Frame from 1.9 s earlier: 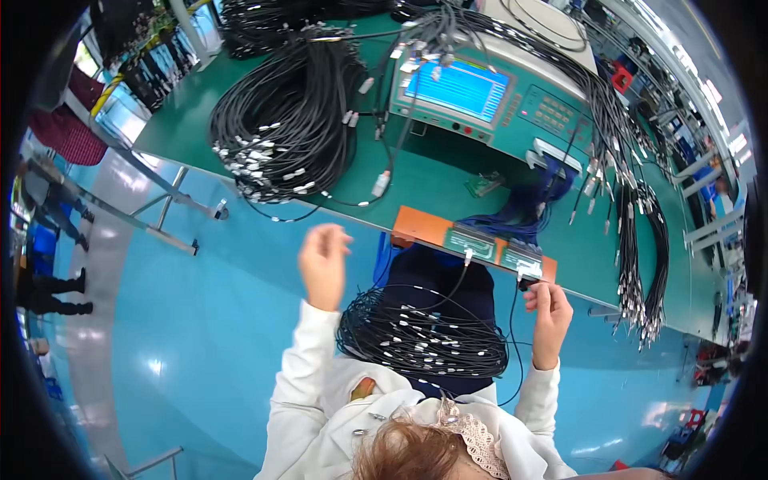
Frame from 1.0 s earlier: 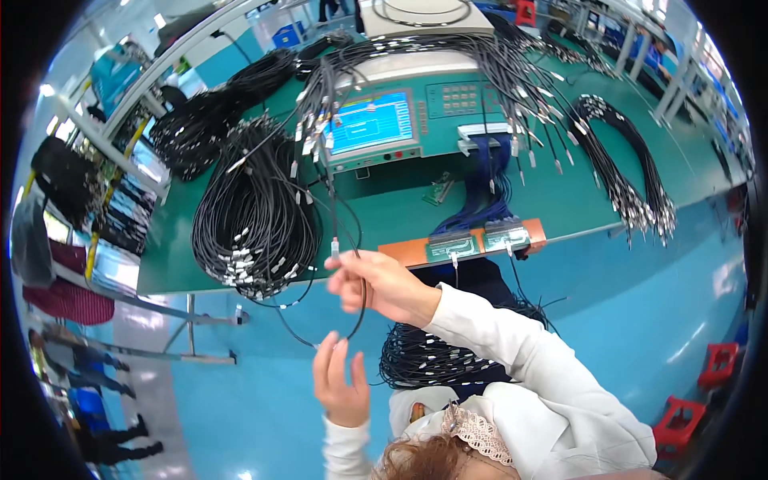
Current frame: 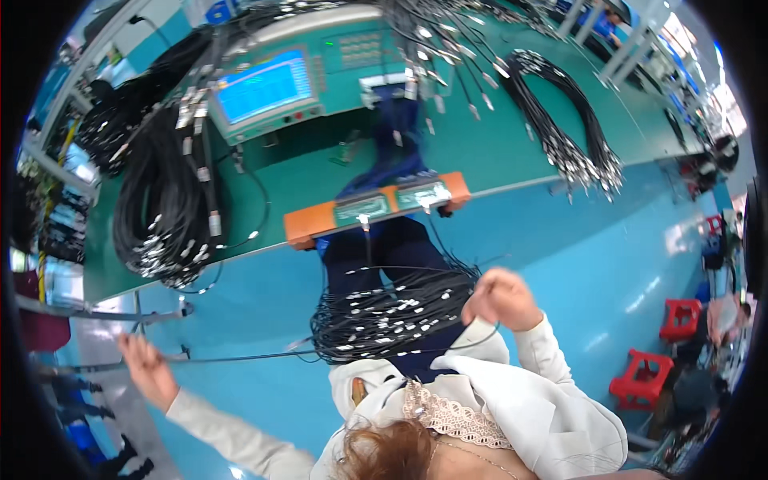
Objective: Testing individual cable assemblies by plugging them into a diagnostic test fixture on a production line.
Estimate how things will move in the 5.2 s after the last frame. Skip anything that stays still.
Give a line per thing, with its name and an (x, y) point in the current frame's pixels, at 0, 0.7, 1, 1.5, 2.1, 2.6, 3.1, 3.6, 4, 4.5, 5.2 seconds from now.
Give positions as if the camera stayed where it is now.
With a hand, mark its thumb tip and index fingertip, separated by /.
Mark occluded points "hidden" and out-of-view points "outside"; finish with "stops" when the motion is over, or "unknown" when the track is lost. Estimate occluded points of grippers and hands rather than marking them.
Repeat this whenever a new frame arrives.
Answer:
black cable with metal connectors: (370, 254) (390, 312) (415, 314) hidden hidden hidden hidden hidden hidden hidden hidden
black cable with metal connectors: (306, 353) (426, 346) (428, 340) (422, 311) (417, 318) (416, 309) (409, 311) (413, 300) (437, 308) (371, 261) (371, 261)
left hand: (131, 338)/(128, 324) (371, 241)/(372, 246) (341, 295)/(347, 295) (166, 352)/(170, 336) (382, 248)/(395, 253) (380, 247)/(393, 252) (371, 234)/(386, 238) (372, 229)/(385, 232) (372, 233)/(376, 236) (147, 263)/(149, 270) (226, 350)/(232, 338)
right hand: (492, 294)/(480, 293) (434, 218)/(433, 225) (471, 245)/(474, 247) (591, 214)/(579, 204) (436, 227)/(427, 231) (433, 222)/(427, 229) (434, 216)/(425, 227) (433, 215)/(424, 224) (437, 209)/(431, 217) (409, 263)/(406, 271) (286, 237)/(276, 255)

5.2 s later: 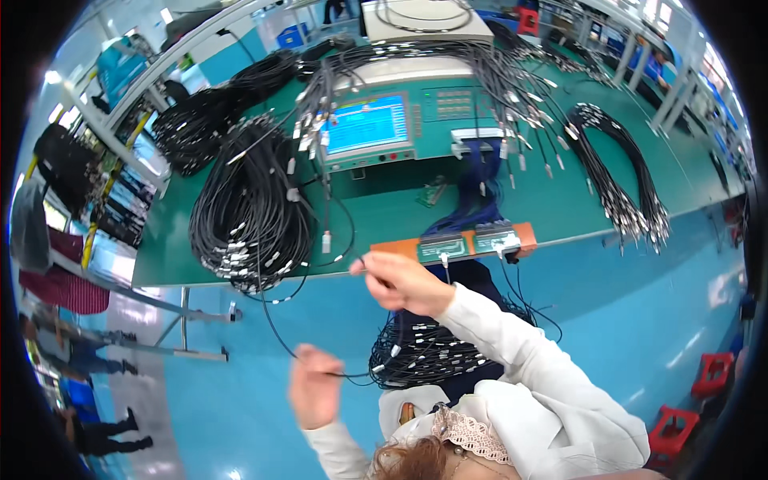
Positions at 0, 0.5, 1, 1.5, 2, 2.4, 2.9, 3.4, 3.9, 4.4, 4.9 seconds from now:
black cable with metal connectors: (449, 276) (449, 276) (456, 340) (464, 361) hidden hidden hidden hidden hidden hidden hidden
black cable with metal connectors: (348, 376) (446, 358) (472, 371) (460, 371) (468, 359) (480, 352) (479, 350) (475, 350) (477, 345) (448, 290) (448, 290)
left hand: (294, 359)/(302, 349) (167, 345)/(171, 333) (437, 284)/(439, 283) (247, 366)/(252, 364) (396, 304)/(406, 303) (454, 281)/(464, 284) (457, 276)/(463, 277) (446, 276)/(450, 277) (449, 271)/(452, 275) (327, 284)/(329, 284) (209, 238)/(210, 243)
right hand: (374, 265)/(361, 280) (628, 279)/(619, 272) (504, 268)/(502, 274) (619, 293)/(615, 288) (522, 276)/(512, 282) (502, 266)/(495, 270) (503, 261)/(495, 266) (502, 261)/(495, 266) (501, 259)/(495, 263) (527, 267)/(525, 274) (443, 312)/(441, 317)

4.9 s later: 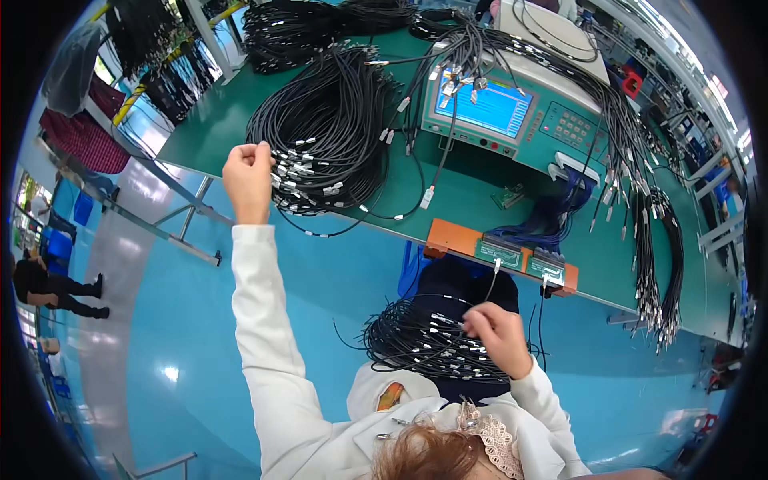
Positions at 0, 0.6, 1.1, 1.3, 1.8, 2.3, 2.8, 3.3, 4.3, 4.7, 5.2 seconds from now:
black cable with metal connectors: (491, 288) (491, 288) (491, 288) (491, 288) (491, 288) (491, 288) (450, 370) (460, 364) stops
black cable with metal connectors: hidden (284, 173) (267, 180) (302, 222) (366, 346) (450, 381) (428, 394) (481, 394) (474, 365) (481, 358) (499, 351)
left hand: (270, 142)/(267, 147) (274, 170)/(276, 177) (262, 171)/(252, 169) (275, 184)/(279, 172) (154, 195)/(161, 184) (426, 292)/(428, 291) (351, 301)/(358, 297) (361, 289)/(370, 288) (481, 286)/(487, 287) (489, 288)/(496, 291) (492, 278)/(498, 284)
right hand: (477, 314)/(472, 318) (413, 318)/(410, 325) (370, 275)/(366, 285) (378, 203)/(356, 214) (549, 346)/(534, 346) (559, 306)/(552, 307) (590, 346)/(595, 342) (592, 323)/(597, 301) (539, 299)/(528, 303) (538, 289)/(528, 293) (541, 290)/(531, 294)

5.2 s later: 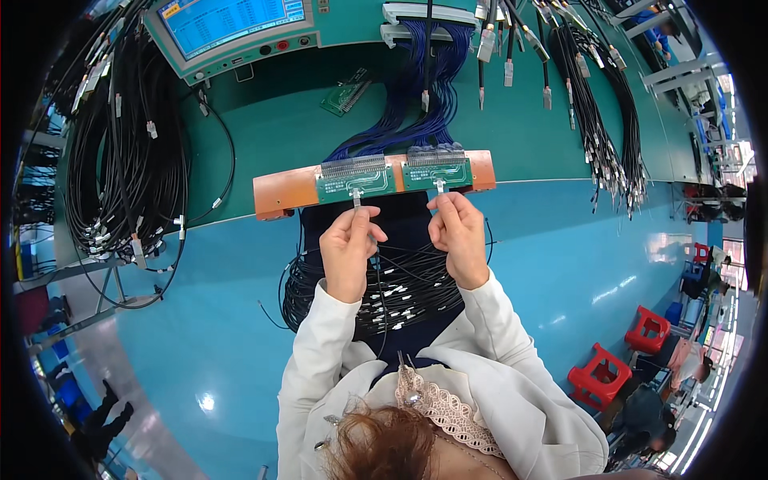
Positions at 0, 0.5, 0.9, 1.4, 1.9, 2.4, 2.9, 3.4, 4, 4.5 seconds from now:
black cable with metal connectors: (384, 312) (384, 312) (384, 312) (384, 312) (384, 324) (383, 337) (296, 363) (274, 327) hidden hidden
black cable with metal connectors: (402, 318) (402, 317) (404, 316) (407, 315) (406, 318) (357, 251) stops
left hand: (364, 212)/(380, 211) (365, 211)/(379, 208) (365, 211)/(379, 208) (365, 210)/(381, 208) (358, 206)/(374, 206) (369, 322)/(360, 315) (239, 413)/(242, 402) (238, 317)/(245, 322) (100, 296)/(103, 290) (92, 248)/(95, 257)
right hand: (443, 196)/(431, 205) (444, 196)/(432, 205) (442, 196)/(431, 205) (442, 196)/(431, 207) (438, 197)/(427, 207) (453, 252)/(449, 247) (419, 299)/(420, 295) (446, 285)/(448, 281) (452, 233)/(450, 237) (395, 254)/(394, 256)

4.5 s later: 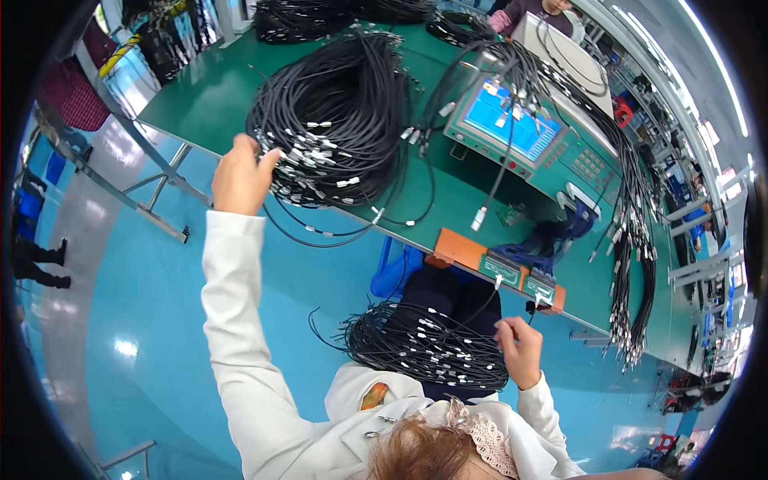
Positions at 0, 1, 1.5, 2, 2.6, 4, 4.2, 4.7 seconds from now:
black cable with metal connectors: (480, 310) (480, 310) (463, 359) (474, 372) hidden hidden hidden hidden
black cable with metal connectors: (276, 154) (445, 388) (477, 397) (504, 396) (533, 373) (495, 366) stops
left hand: (277, 147)/(264, 153) (156, 294)/(158, 285) (475, 308)/(472, 308) (192, 258)/(203, 254) (384, 288)/(390, 286) (485, 290)/(492, 300) stops
right hand: (503, 325)/(500, 326) (605, 358)/(596, 354) (525, 318)/(514, 324) (598, 381)/(588, 384) (576, 342)/(569, 336) (530, 309)/(522, 310) stops

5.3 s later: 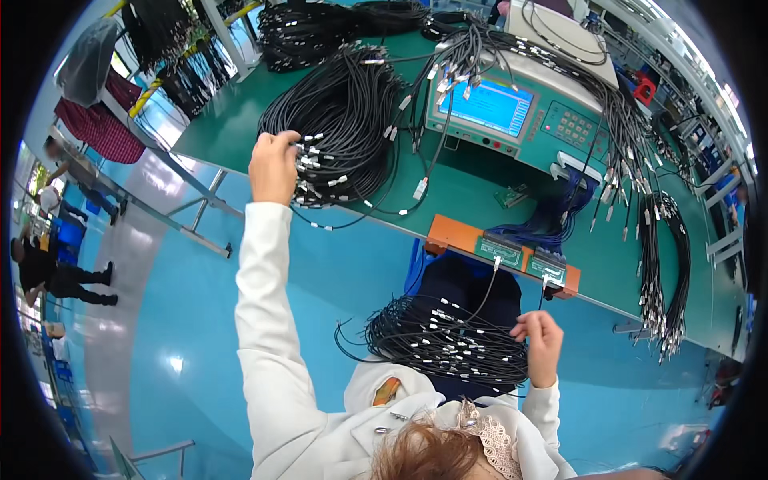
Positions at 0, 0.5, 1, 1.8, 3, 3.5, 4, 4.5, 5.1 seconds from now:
black cable with metal connectors: (300, 142) (362, 195) (402, 271) (434, 333) (500, 358) (475, 370) (479, 365) (484, 362) (484, 360)
left hand: (295, 150)/(296, 142) (346, 191)/(350, 184) (373, 247)/(368, 240) (182, 174)/(191, 158) (198, 248)/(210, 241) (479, 292)/(484, 304) (484, 286)/(492, 294) (488, 278)/(496, 283) (488, 277)/(498, 282)
right hand: (533, 315)/(523, 322) (457, 234)/(436, 235) (438, 185)/(421, 189) (620, 372)/(615, 369) (655, 383)/(654, 371) (538, 304)/(526, 305) (540, 292)/(528, 296) stops

